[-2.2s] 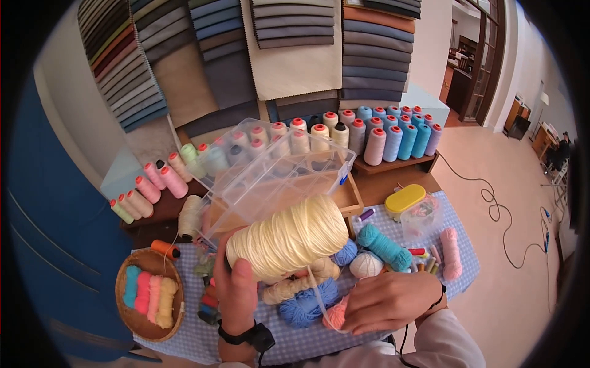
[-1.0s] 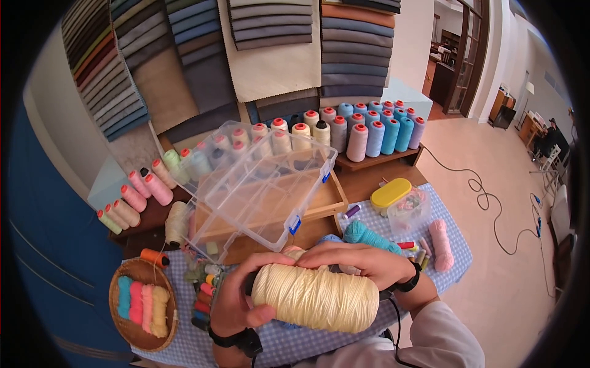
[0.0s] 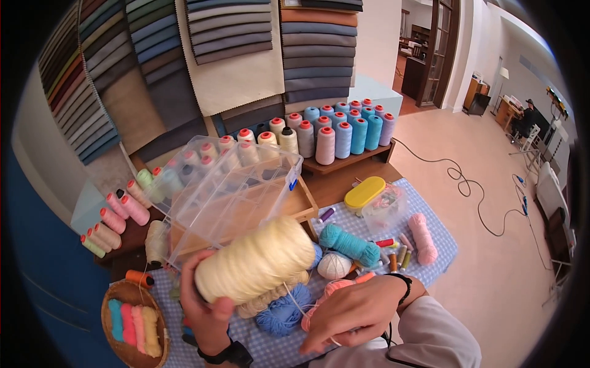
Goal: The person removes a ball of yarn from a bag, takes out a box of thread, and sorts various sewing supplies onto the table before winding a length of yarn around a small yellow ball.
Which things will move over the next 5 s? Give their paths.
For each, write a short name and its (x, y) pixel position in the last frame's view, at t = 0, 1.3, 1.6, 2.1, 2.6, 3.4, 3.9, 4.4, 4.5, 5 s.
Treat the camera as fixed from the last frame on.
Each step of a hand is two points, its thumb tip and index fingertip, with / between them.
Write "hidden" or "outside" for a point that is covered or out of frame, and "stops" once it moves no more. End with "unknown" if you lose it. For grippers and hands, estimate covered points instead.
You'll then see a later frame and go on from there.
pale yellow yarn cone: (255, 260) (283, 290) (273, 269) (341, 338) (292, 281) (268, 265) (283, 281) (310, 318) (307, 318) (274, 264)
left hand: (228, 300)/(204, 252) (248, 312)/(248, 257) (219, 290)/(241, 253) (299, 330)/(326, 305) (270, 329)/(259, 263) (274, 295)/(235, 262) (284, 307)/(264, 269) (287, 340)/(291, 294) (285, 340)/(288, 294) (258, 304)/(233, 256)
right hand: (335, 342)/(309, 351) (305, 302)/(274, 252) (301, 267)/(284, 250) (292, 254)/(284, 253) (299, 273)/(295, 254) (304, 299)/(294, 294) (308, 302)/(304, 294) (309, 295)/(305, 288) (307, 290)/(302, 283) (297, 297)/(289, 287)

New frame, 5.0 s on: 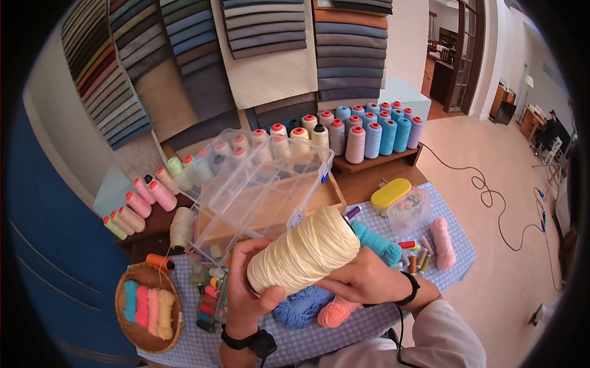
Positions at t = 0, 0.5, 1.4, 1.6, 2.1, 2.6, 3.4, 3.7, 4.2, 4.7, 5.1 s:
pale yellow yarn cone: (303, 252) (309, 261) (330, 298) (308, 262) (315, 271) (314, 287) (317, 298) (307, 256) (334, 313) (312, 252) (315, 264)
left hand: (284, 288)/(263, 242) (309, 289)/(282, 249) (304, 327)/(302, 269) (274, 302)/(269, 246) (309, 292)/(293, 256) (285, 317)/(277, 251) (297, 326)/(283, 269) (308, 291)/(274, 251) (310, 330)/(316, 287) (300, 298)/(263, 245) (312, 305)/(259, 269)
right hand: (320, 287)/(314, 277) (335, 287)/(333, 277) (332, 275)/(329, 264) (331, 285)/(323, 269) (344, 285)/(345, 275) (331, 290)/(322, 271) (334, 276)/(333, 264) (332, 305)/(322, 298) (334, 287)/(331, 279) (325, 276)/(318, 263) (323, 290)/(315, 270)

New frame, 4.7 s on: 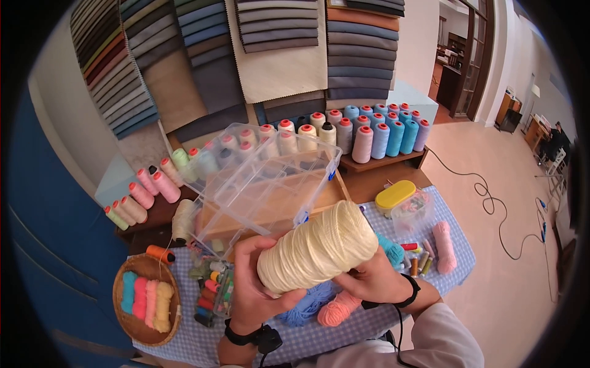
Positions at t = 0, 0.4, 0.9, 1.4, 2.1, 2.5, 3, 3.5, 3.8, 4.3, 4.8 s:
pale yellow yarn cone: (318, 248) (325, 258) (184, 316) (128, 328) (141, 328) stops
ivory yarn cone: (183, 222) (183, 222) (183, 222) (183, 222) (183, 222) (183, 222) (183, 222) (187, 216) (166, 236) (242, 306) (310, 261)
left hand: (305, 294)/(269, 239) (316, 302)/(266, 263) (175, 342)/(142, 300) (108, 318)/(118, 319) (132, 314)/(121, 323) (134, 312)/(121, 320) (170, 253)/(148, 245) (189, 230)/(175, 221) (175, 248)/(157, 244) (198, 314)/(237, 291) (248, 285)/(308, 255)
right hand: (329, 273)/(323, 260) (327, 287)/(320, 267) (293, 344)/(289, 335) (290, 332)/(285, 326) (291, 333)/(287, 326) (291, 332)/(287, 325) (299, 356)/(295, 350) (296, 352)/(292, 346) (295, 352)/(290, 346) (297, 331)/(279, 294) (340, 263)/(333, 259)

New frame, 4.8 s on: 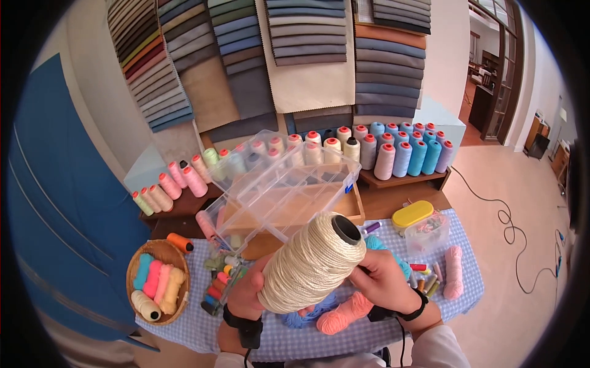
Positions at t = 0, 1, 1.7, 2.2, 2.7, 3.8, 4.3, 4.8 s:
ivory yarn cone: (311, 263) (324, 304) (326, 267) (332, 262) (330, 262) (300, 273) (329, 297) (331, 303)
left hand: (250, 274)/(312, 259) (315, 327)/(325, 284) (319, 306)/(296, 243) (330, 297)/(295, 258) (309, 297)/(300, 244) (287, 300)/(298, 251) (332, 322)/(331, 275) (318, 336)/(328, 259)
right hand: (339, 270)/(333, 265) (347, 307)/(347, 297) (338, 286)/(337, 264) (343, 322)/(334, 247) (330, 309)/(335, 239) (348, 308)/(345, 302) (340, 306)/(343, 296) (336, 276)/(334, 271)

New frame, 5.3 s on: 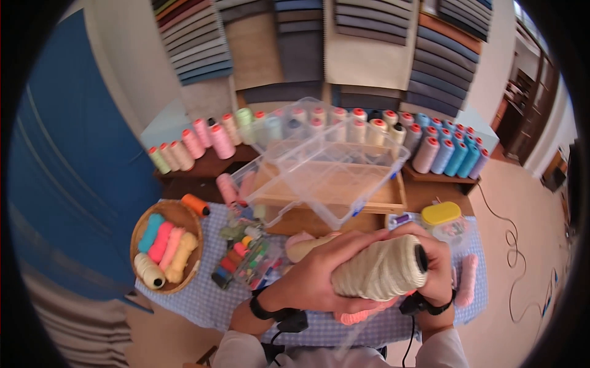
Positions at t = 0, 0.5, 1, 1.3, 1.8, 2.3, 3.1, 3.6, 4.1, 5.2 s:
ivory yarn cone: (380, 268) (351, 283) (387, 239) (398, 252) (389, 306) (404, 289) (392, 275) (253, 284) (169, 221) (181, 222)
left hand: (373, 309)/(383, 231) (339, 299)/(341, 234) (331, 257)/(355, 219) (384, 294)/(371, 228) (366, 332)/(385, 284) (368, 322)/(391, 259) (377, 312)/(385, 241) (271, 302)/(244, 239) (161, 208)/(165, 210) (171, 207)/(162, 212)
right hand: (390, 273)/(389, 251) (379, 282)/(376, 242) (400, 286)/(394, 279) (402, 303)/(402, 292) (392, 291)/(392, 285) (398, 259)/(391, 255) (395, 281)/(399, 253) (356, 305)/(349, 286) (341, 330)/(332, 320) (326, 345)/(314, 330)

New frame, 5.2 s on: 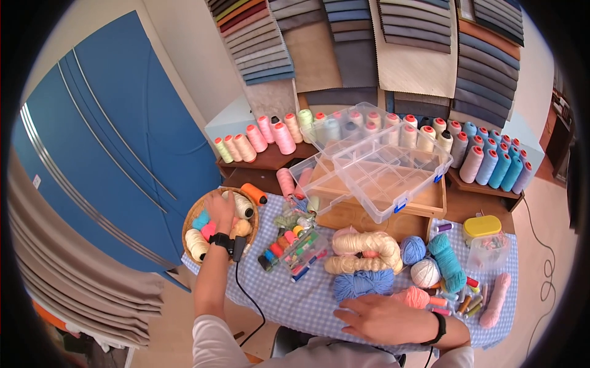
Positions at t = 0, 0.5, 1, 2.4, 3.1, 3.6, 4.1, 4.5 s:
pink thread spool: (286, 182) (286, 182) (285, 179) (262, 146) (262, 144) (266, 141) stops
left hand: (230, 192)/(221, 195) (271, 202)/(274, 191) (291, 180)/(284, 189) (273, 145)/(259, 144) (275, 155)/(265, 153) (274, 157)/(265, 156) (278, 161)/(276, 160) (308, 193)/(298, 191)
right hand: (346, 332)/(340, 315) (330, 327)/(330, 319) (329, 323)/(330, 317) (328, 323)/(327, 317) (328, 323)/(327, 316) (329, 322)/(330, 318) (329, 323)/(328, 317) (327, 321)/(326, 315)

